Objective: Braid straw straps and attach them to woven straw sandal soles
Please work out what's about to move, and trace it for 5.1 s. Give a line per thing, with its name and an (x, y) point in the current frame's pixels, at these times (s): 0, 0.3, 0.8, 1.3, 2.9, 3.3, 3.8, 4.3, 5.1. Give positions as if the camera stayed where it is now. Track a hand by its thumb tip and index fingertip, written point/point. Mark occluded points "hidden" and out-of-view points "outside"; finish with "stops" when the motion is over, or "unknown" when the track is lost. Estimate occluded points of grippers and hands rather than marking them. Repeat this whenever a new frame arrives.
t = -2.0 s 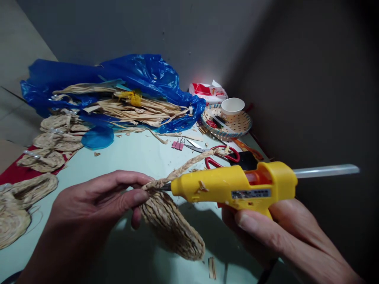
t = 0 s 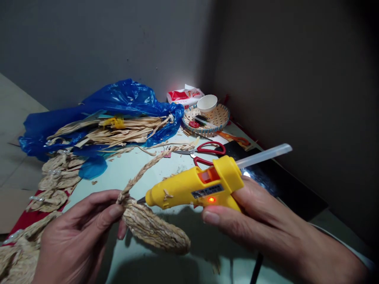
yellow hot glue gun: hidden (202, 186) (204, 188) (205, 188) (207, 194) stops
woven straw sole with braid: (154, 227) (154, 227) (152, 226) (149, 226) (147, 225) (155, 231) (153, 227) (148, 225) (144, 223)
left hand: (124, 204)/(113, 195) (121, 207)/(108, 195) (124, 202)/(115, 194) (118, 203)/(112, 195) (116, 202)/(107, 193) (128, 205)/(118, 195) (126, 204)/(116, 195) (119, 203)/(109, 195) (112, 198)/(104, 191)

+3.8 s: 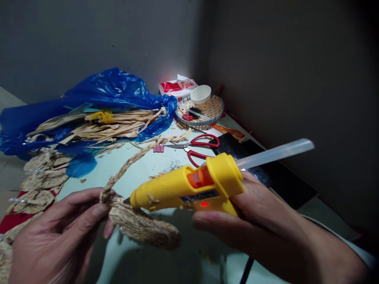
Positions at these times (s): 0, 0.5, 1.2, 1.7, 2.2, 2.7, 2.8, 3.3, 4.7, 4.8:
yellow hot glue gun: (194, 187) (194, 187) (195, 188) (194, 190) (197, 165) (178, 178) (181, 179) (169, 184) (168, 189) (168, 189)
woven straw sole with braid: (143, 223) (138, 221) (134, 219) (133, 218) (124, 206) (100, 210) (94, 220) (95, 241) (134, 222) (136, 222)
left hand: (111, 201)/(102, 192) (104, 201)/(96, 192) (97, 196)/(90, 189) (95, 194)/(88, 188) (86, 188)/(71, 184) (27, 205)/(24, 190) (10, 216)/(25, 192) (10, 226)/(41, 190) (91, 208)/(90, 206) (94, 209)/(97, 206)
right hand: (186, 230)/(178, 211) (187, 227)/(195, 221) (187, 223)/(177, 207) (183, 220)/(167, 196) (195, 177)/(218, 222) (162, 197)/(167, 218) (163, 203)/(176, 219) outside/(117, 228) (130, 236)/(155, 239) (130, 237)/(155, 243)

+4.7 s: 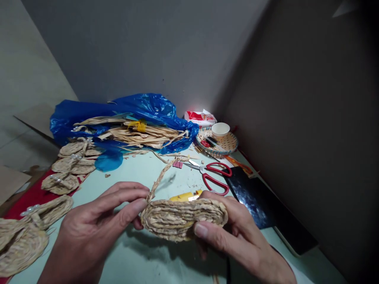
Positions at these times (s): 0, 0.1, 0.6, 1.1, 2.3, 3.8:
woven straw sole with braid: (184, 219) (183, 220) (190, 233) (196, 257) (213, 252) (213, 176)
left hand: (146, 199)/(145, 198) (147, 201)/(144, 200) (158, 212)/(155, 202) (180, 258)/(173, 232) (203, 246)/(204, 236) (164, 168)/(162, 165)
right hand: (190, 226)/(199, 237) (190, 227)/(199, 241) (201, 247)/(219, 248) (213, 258)/(222, 258) (224, 244)/(216, 234) (235, 187)/(214, 187)

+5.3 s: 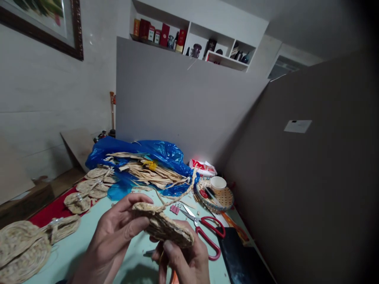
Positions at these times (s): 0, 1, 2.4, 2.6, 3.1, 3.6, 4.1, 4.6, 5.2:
woven straw sole with braid: (164, 225) (161, 237) (154, 257) (153, 259) (152, 262) (149, 254) (148, 251) (146, 248) (154, 237)
left hand: (149, 215)/(150, 203) (163, 243)/(159, 234) (162, 223)/(158, 226) (159, 223)/(156, 228) (157, 222)/(153, 226) (156, 216)/(148, 217) (150, 217)/(150, 222) (149, 219)/(148, 222) (153, 210)/(152, 211)
right hand: (165, 238)/(158, 232) (177, 236)/(167, 237) (169, 238)/(171, 245) (166, 237)/(168, 244) (169, 238)/(164, 249) (165, 242)/(158, 245) (156, 247)/(151, 248) (154, 250)/(147, 255) (163, 245)/(156, 228)

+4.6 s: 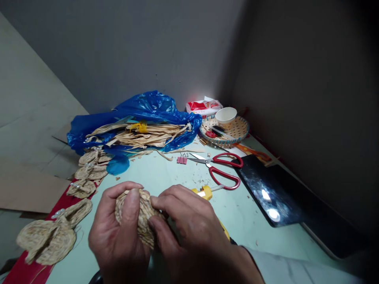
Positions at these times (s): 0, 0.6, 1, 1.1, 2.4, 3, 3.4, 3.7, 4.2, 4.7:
woven straw sole with braid: (142, 217) (146, 204) (171, 195) (173, 194) (173, 200) (163, 203) (165, 204) (169, 197) (171, 196) (166, 210)
left hand: (136, 187)/(137, 190) (130, 177)/(135, 177) (131, 167)/(127, 167) (140, 169)/(135, 171) (141, 173)/(140, 197) (154, 186)/(156, 190) (159, 189)/(155, 197) (157, 185)/(159, 186) (133, 170)/(144, 160) (149, 185)/(149, 178)
right hand: (155, 214)/(148, 221) (163, 207)/(148, 192) (189, 191)/(170, 184) (189, 190)/(170, 184) (187, 197)/(167, 188) (177, 198)/(160, 188) (179, 200)/(160, 196) (181, 190)/(163, 189) (180, 191)/(165, 184) (172, 203)/(160, 196)

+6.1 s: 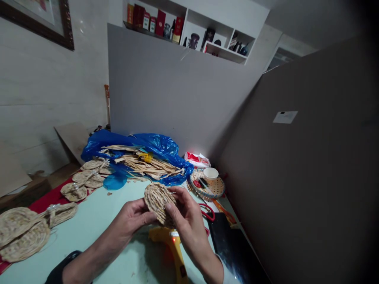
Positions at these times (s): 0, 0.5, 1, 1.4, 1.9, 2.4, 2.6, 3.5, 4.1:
woven straw sole with braid: (160, 203) (185, 185) (190, 184) (181, 190) (162, 206) (156, 219) (159, 220) (156, 226) (156, 209)
left hand: (162, 210)/(165, 206) (156, 204)/(142, 219) (144, 188)/(139, 196) (152, 203)/(149, 200) (137, 186)/(142, 189) (153, 207)/(161, 203) (149, 208)/(156, 203) (145, 213)/(153, 215) unknown
right hand: (167, 203)/(168, 192) (190, 184)/(192, 178) (194, 182)/(195, 176) (187, 188)/(188, 181) (168, 206)/(166, 198) (160, 214)/(155, 212) (170, 209)/(161, 210) (171, 218)/(163, 231) (195, 189)/(189, 192)

